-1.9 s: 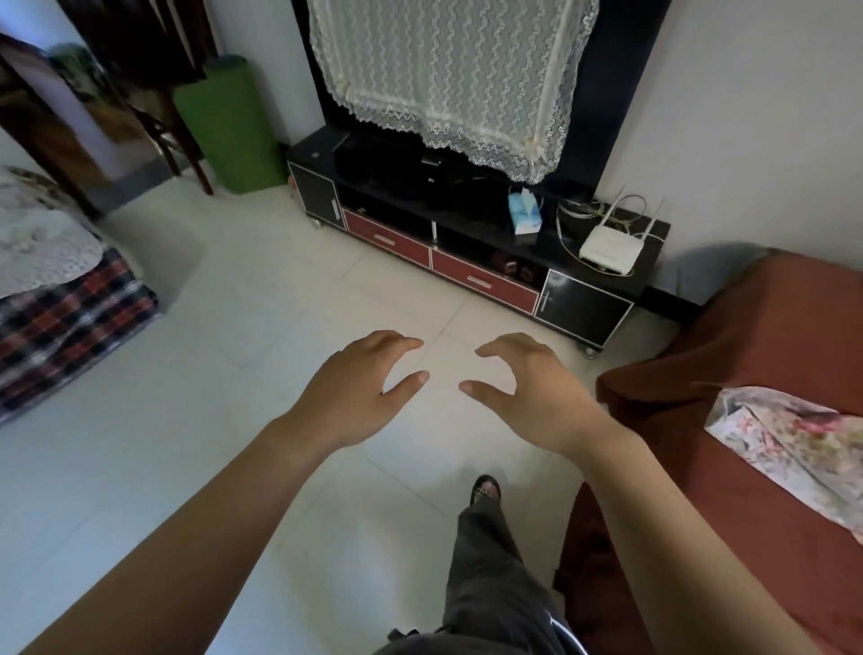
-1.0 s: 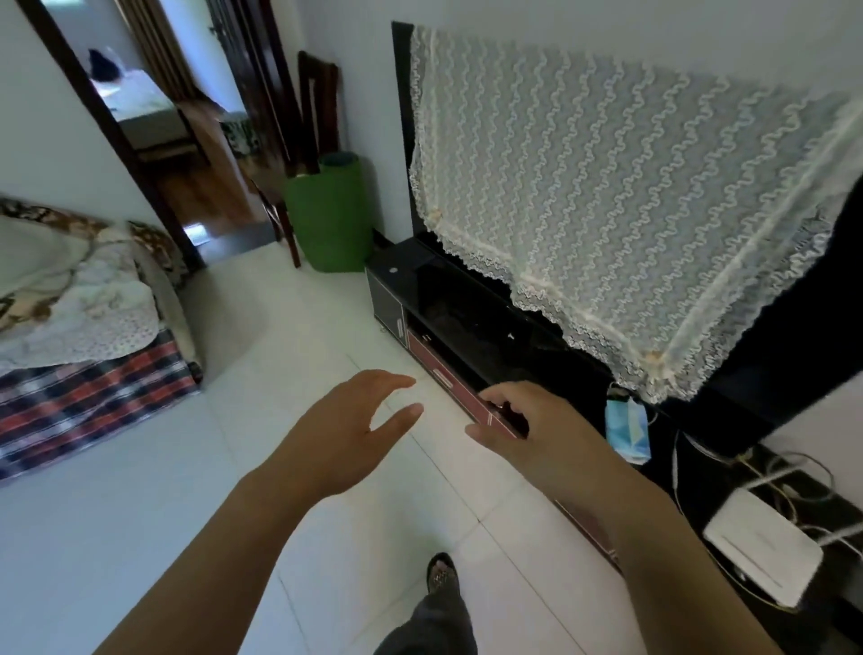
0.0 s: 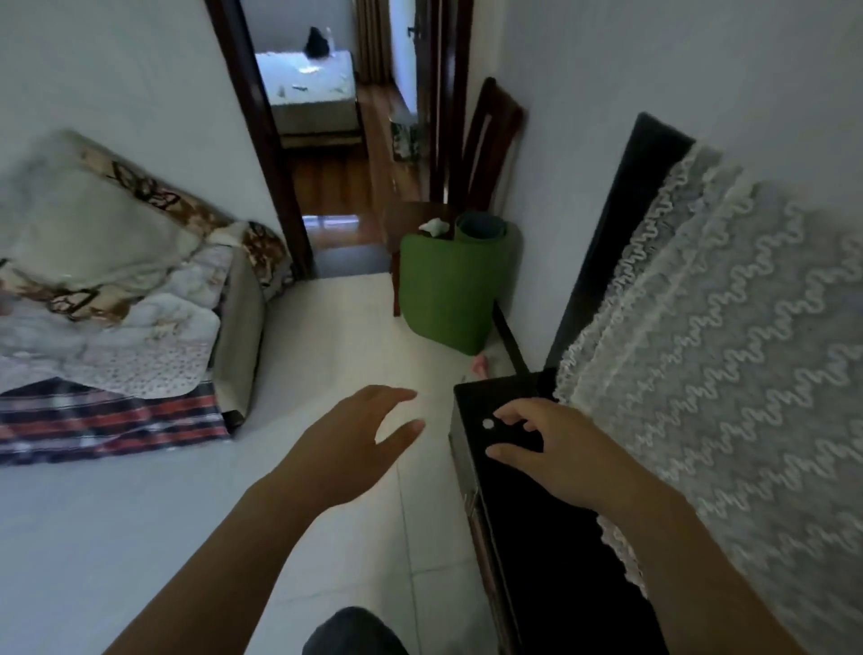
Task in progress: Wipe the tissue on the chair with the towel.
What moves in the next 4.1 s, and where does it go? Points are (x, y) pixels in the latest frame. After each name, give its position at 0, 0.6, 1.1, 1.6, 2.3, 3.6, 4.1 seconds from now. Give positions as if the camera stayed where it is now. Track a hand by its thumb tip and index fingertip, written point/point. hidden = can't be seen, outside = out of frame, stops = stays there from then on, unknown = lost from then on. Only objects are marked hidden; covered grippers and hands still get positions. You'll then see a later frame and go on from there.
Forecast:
left hand: (422, 423)/(422, 387) (335, 213)/(334, 208) (342, 148)/(340, 146) (339, 111)/(339, 111) (379, 89)/(386, 92) (435, 197)/(446, 198) (438, 212)/(448, 214)
right hand: (483, 446)/(488, 408) (357, 218)/(359, 212) (357, 156)/(359, 152) (361, 115)/(364, 113) (392, 97)/(402, 99) (437, 198)/(446, 206) (437, 220)/(449, 224)

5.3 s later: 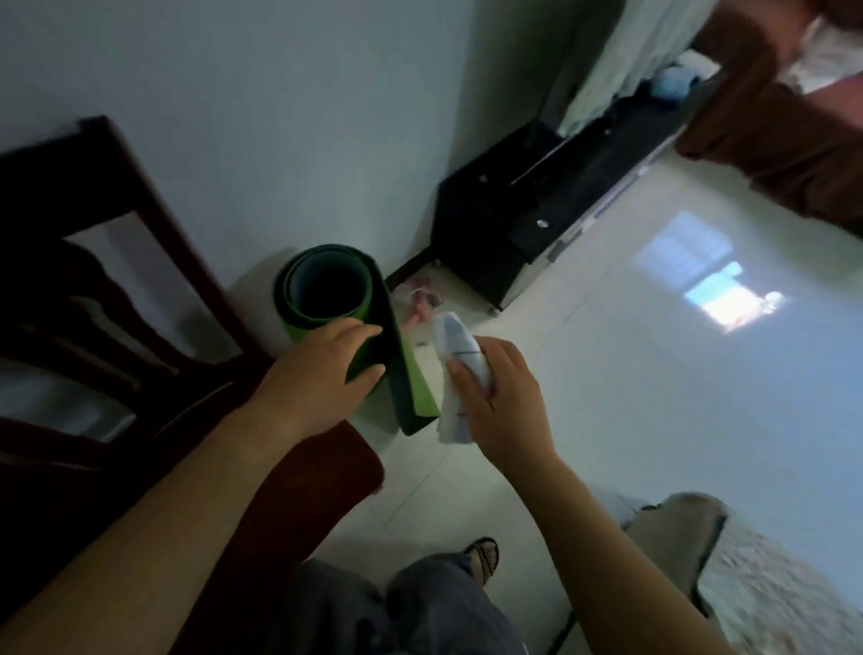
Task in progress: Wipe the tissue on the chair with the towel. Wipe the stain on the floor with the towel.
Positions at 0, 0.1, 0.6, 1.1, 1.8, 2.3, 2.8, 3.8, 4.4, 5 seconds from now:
small white checked cloth: (460, 377) (531, 377) (857, 411) outside outside outside outside (774, 290) (736, 306) (726, 300)
left hand: (386, 361)/(384, 318) (459, 357)/(457, 313) (806, 356)/(804, 316) (827, 233)/(826, 212) outside outside outside (759, 280)/(760, 273) (714, 286)/(715, 273) (721, 280)/(720, 274)
right hand: (448, 362)/(456, 347) (528, 360)/(528, 350) outside/(862, 404) outside outside outside outside (780, 283)/(777, 283) (735, 303)/(737, 301) (724, 296)/(729, 294)

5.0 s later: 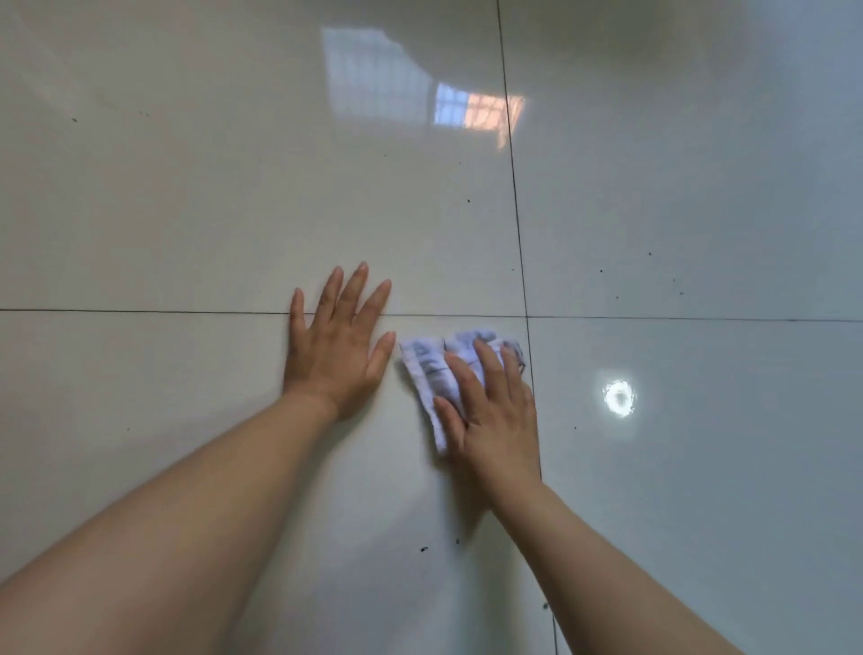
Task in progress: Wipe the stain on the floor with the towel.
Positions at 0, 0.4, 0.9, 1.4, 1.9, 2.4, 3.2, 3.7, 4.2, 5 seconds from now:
small white checked cloth: (456, 382) (546, 346) (569, 304) (578, 281) (564, 233) (556, 203) (656, 336) (672, 308) (665, 275) (653, 285)
left hand: (387, 334)/(380, 284) (460, 311)/(454, 266) (501, 244)/(488, 197) (504, 248)/(486, 205) (506, 250)/(486, 210) (507, 248)/(488, 207) (582, 275)/(567, 229) (593, 276)/(570, 226) (591, 281)/(569, 229) (593, 255)/(586, 216)
right hand: (438, 399)/(449, 359) (526, 347)/(555, 316) (547, 302)/(561, 271) (563, 280)/(572, 261) (546, 229)/(544, 215) (532, 199)/(537, 182) (634, 333)/(646, 313) (648, 299)/(659, 282) (639, 269)/(670, 237) (637, 284)/(650, 251)

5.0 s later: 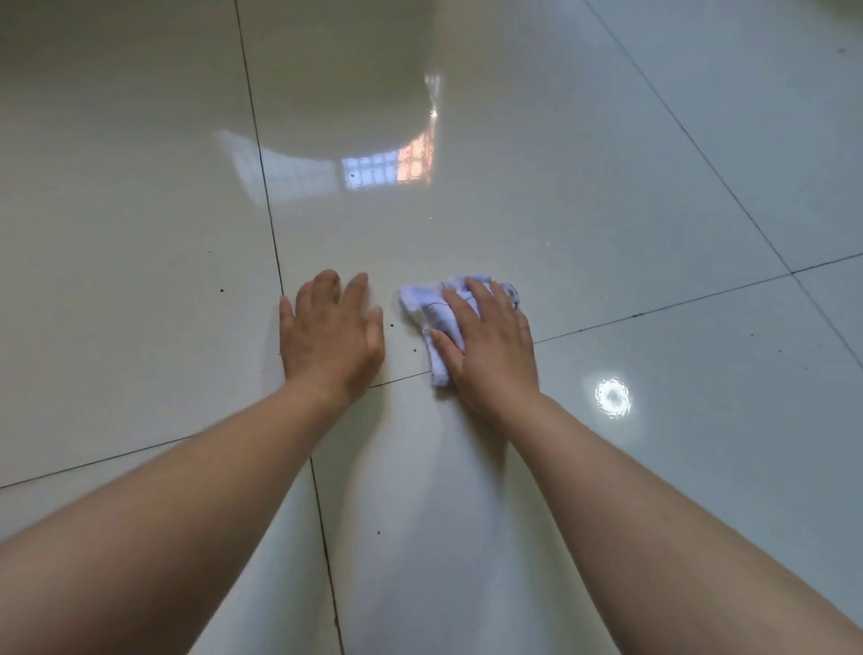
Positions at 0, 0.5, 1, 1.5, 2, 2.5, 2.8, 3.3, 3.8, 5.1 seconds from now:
small white checked cloth: (456, 321) (479, 266) (452, 232) (508, 345) (577, 354) (555, 269) (611, 312) (597, 482) (568, 585) outside
left hand: (371, 308)/(359, 267) (382, 278)/(362, 235) (387, 279)/(367, 235) (393, 283)/(386, 243) (492, 326)/(480, 283) (496, 329)/(484, 285) (493, 331)/(484, 286) (431, 474)/(434, 409) (334, 581)/(352, 503) (210, 649)/(240, 559)
right hand: (431, 327)/(446, 283) (456, 267)/(465, 244) (429, 233)/(431, 221) (492, 346)/(486, 333) (558, 351)/(557, 333) (535, 267)/(532, 257) (590, 308)/(586, 293) (565, 481)/(568, 452) (531, 573)/(561, 540) outside

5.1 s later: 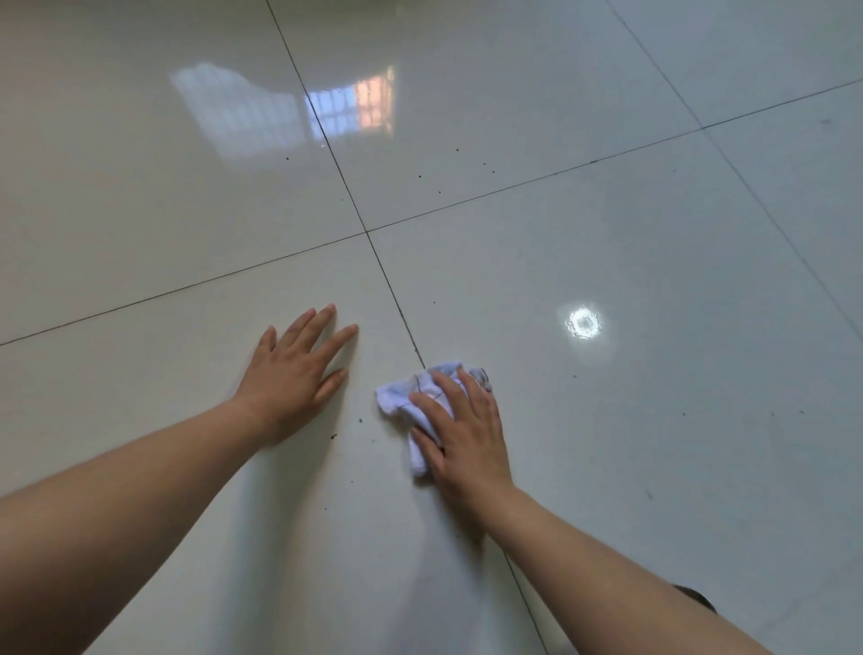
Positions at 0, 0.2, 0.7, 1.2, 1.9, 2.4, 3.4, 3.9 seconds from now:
small white checked cloth: (434, 409) (428, 387) (375, 255) (372, 304) (468, 328) (546, 458) (633, 438) (706, 468)
left hand: (343, 368)/(350, 320) (326, 361)/(319, 310) (319, 360)/(262, 293) (276, 345)/(265, 296) (370, 358)/(370, 300) (461, 364)/(450, 312) (517, 405)/(528, 363) (640, 398)/(645, 356)
right hand: (415, 426)/(415, 399) (406, 399)/(407, 373) (347, 257)/(355, 236) (351, 316)/(352, 295) (447, 332)/(453, 313) (526, 462)/(531, 435) (614, 430)/(622, 405) (695, 463)/(700, 432)

